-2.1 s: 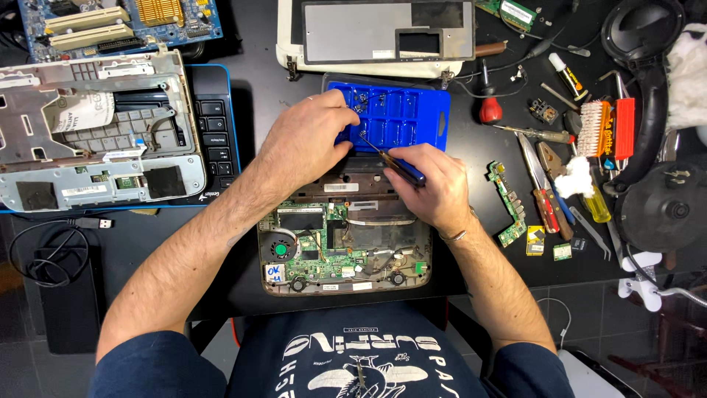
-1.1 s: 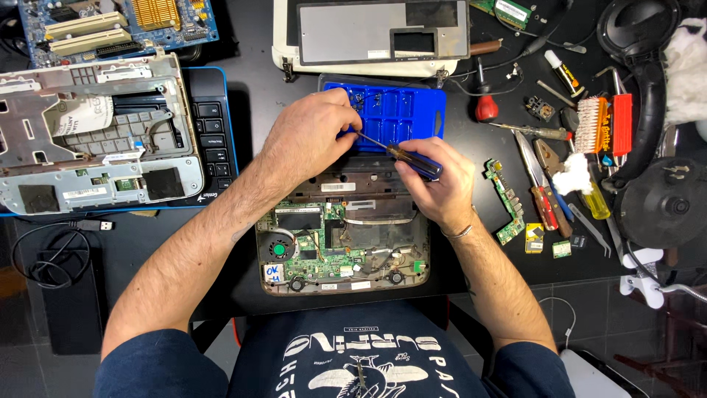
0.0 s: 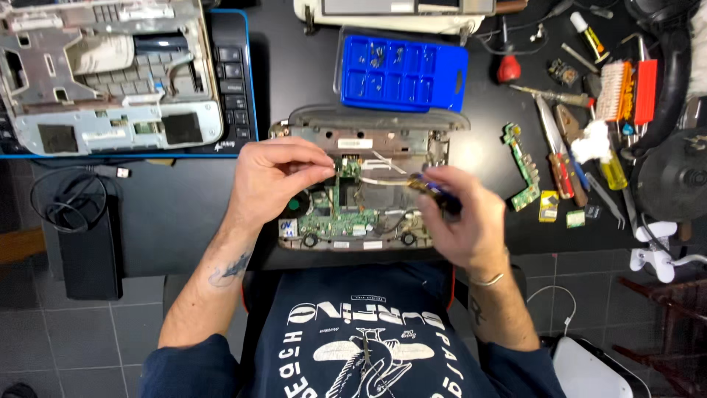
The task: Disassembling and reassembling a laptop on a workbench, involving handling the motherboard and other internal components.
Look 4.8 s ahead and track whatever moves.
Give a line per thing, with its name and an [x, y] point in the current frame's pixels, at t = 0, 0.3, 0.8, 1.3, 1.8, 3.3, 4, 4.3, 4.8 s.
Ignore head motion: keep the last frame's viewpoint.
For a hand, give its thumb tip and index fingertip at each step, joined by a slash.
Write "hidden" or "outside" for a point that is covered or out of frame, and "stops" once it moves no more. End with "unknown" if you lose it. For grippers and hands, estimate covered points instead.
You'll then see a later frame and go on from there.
blue-handled screwdriver: [418, 186] [368, 255] [338, 277] [336, 275] [355, 270] [366, 256] [364, 252] hidden hidden
tiny screw: [335, 169] [312, 217] [297, 251] [298, 247] [309, 242] hidden hidden hidden hidden
left hand: [331, 173]/[328, 164] [311, 216]/[307, 208] [299, 248]/[295, 241] [299, 248]/[298, 244] [311, 245]/[317, 234] [350, 284]/[368, 247] [350, 284]/[365, 246] [348, 285]/[360, 245] [334, 254]/[333, 245]
right hand: [424, 194]/[429, 172] [366, 254]/[362, 246] [342, 272]/[337, 282] [340, 271]/[337, 277] [351, 270]/[354, 260] [372, 259]/[370, 260] [370, 256]/[369, 258] [367, 251]/[372, 257] [391, 252]/[376, 254]

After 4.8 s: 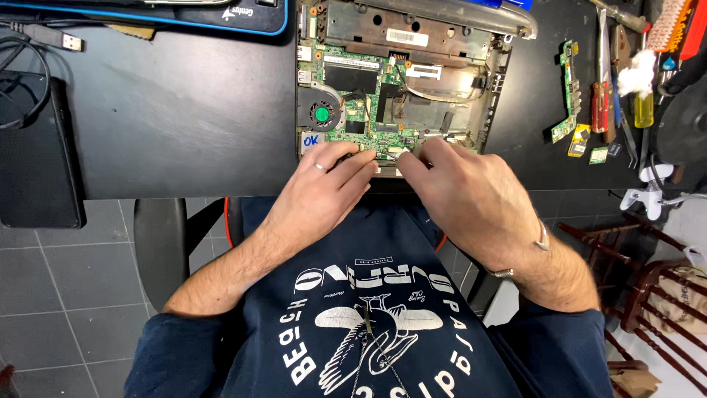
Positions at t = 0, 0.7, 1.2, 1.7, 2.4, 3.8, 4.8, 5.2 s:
left hand: [370, 178]/[370, 166] [363, 176]/[369, 152] [367, 172]/[367, 153] [366, 173]/[367, 151] stops
right hand: [440, 177]/[427, 178] [441, 172]/[432, 183] [441, 168]/[430, 185] [434, 167]/[430, 183] [442, 164]/[433, 183] [428, 163]/[422, 180] [423, 157]/[414, 174] [431, 161]/[423, 184]

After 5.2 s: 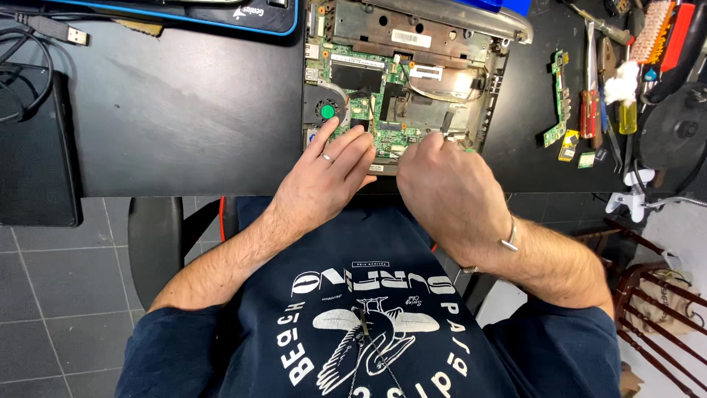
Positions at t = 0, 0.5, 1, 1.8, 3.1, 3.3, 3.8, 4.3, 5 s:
right hand: [436, 161]/[429, 183] [432, 161]/[426, 180] [425, 165]/[423, 177] [425, 164]/[421, 169] [429, 168]/[422, 168] [429, 168]/[425, 171] [426, 166]/[419, 169] [427, 167]/[431, 183] [429, 164]/[418, 166]

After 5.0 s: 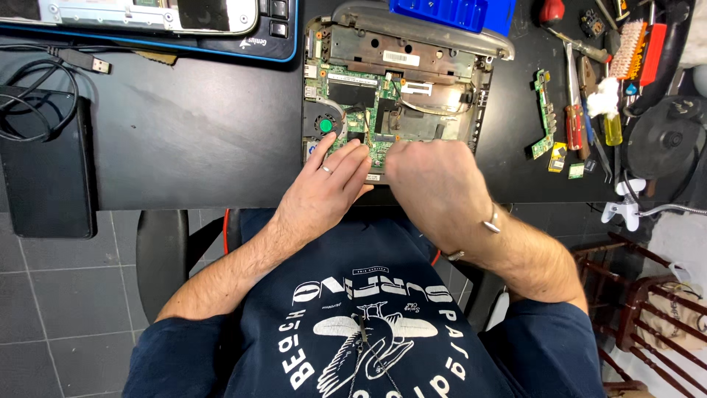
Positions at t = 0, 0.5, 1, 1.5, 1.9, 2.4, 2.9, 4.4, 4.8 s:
blue-handled screwdriver: hidden [491, 162] [507, 169] [537, 131] [569, 82] [489, 23] [482, 21] [420, 168] [400, 201]
tiny screw: hidden hidden hidden hidden hidden hidden outside [361, 137] [344, 168]
left hand: [374, 179]/[368, 159] [339, 169]/[352, 163] [312, 147]/[309, 120] [320, 145]/[312, 107] [343, 137]/[326, 97] [353, 109]/[344, 75] [351, 108]/[348, 83] [360, 128]/[366, 119] [346, 167]/[343, 154]
right hand: [421, 175]/[411, 176] [473, 164]/[496, 159] [497, 171]/[515, 158] [538, 134]/[549, 126] [568, 84]/[575, 78] [486, 42]/[499, 12] [476, 36]/[488, 7] [427, 189]/[428, 182] [408, 220]/[409, 209]

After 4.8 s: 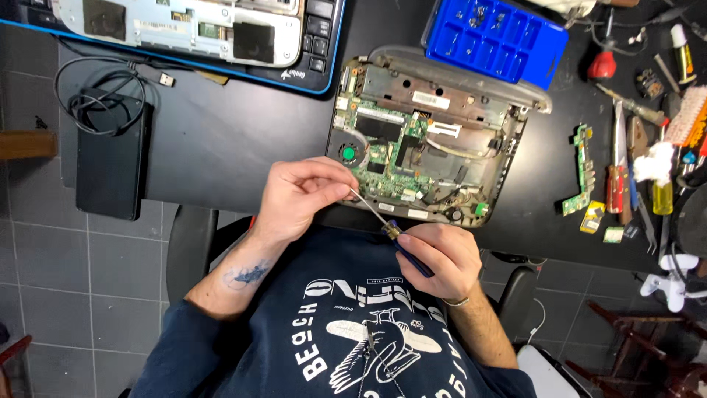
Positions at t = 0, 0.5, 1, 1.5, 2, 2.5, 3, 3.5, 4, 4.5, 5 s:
blue-handled screwdriver: [393, 231] [372, 248] [375, 249] [377, 247] [387, 242] [393, 230] [397, 232] [389, 236] [380, 220] [379, 213] [379, 203]
tiny screw: [351, 189] [326, 220] [327, 219] [333, 214] [343, 211] [351, 201] [346, 197] hidden hidden hidden hidden
left hand: [350, 189]/[349, 176] [323, 220]/[327, 215] [326, 218]/[328, 217] [331, 213]/[332, 214] [340, 209]/[341, 211] [348, 199]/[348, 198] [351, 215]/[339, 149] [352, 206]/[335, 150] [351, 207]/[340, 154] [352, 207]/[356, 185] [352, 207]/[355, 185]
right hand: [398, 250]/[400, 240] [375, 259]/[378, 249] [375, 254]/[382, 251] [379, 254]/[384, 249] [387, 247]/[394, 234] [397, 236]/[401, 225] [396, 237]/[406, 225] [387, 229]/[386, 229] [378, 217]/[375, 212] [376, 212]/[375, 206] [373, 202]/[374, 193]

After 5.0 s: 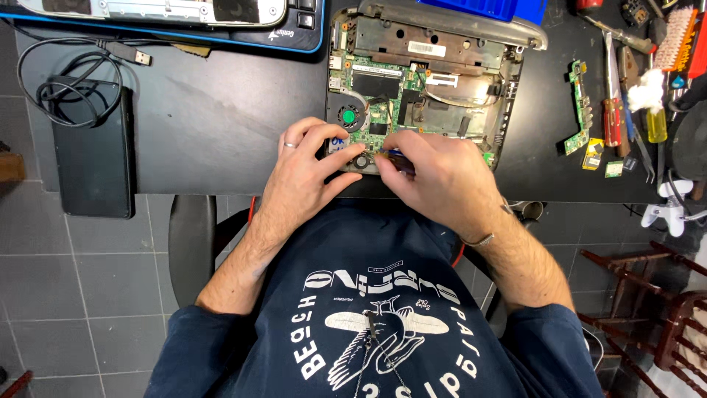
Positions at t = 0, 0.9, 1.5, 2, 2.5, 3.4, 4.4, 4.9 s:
blue-handled screwdriver: [393, 159] [385, 158] [364, 151] [369, 150] hidden hidden hidden hidden
left hand: [360, 173]/[361, 148] [359, 176]/[360, 146] [376, 156]/[373, 145] [366, 152]/[387, 131] [370, 153]/[376, 143] [363, 152]/[383, 136] [354, 173]/[342, 138] [353, 171]/[344, 134]
right hand: [386, 160]/[387, 149] [375, 154]/[388, 149] [348, 154]/[372, 133] [380, 163]/[374, 139] [376, 152]/[372, 138] [356, 149]/[392, 143] [358, 150]/[405, 163] [387, 144]/[403, 166]

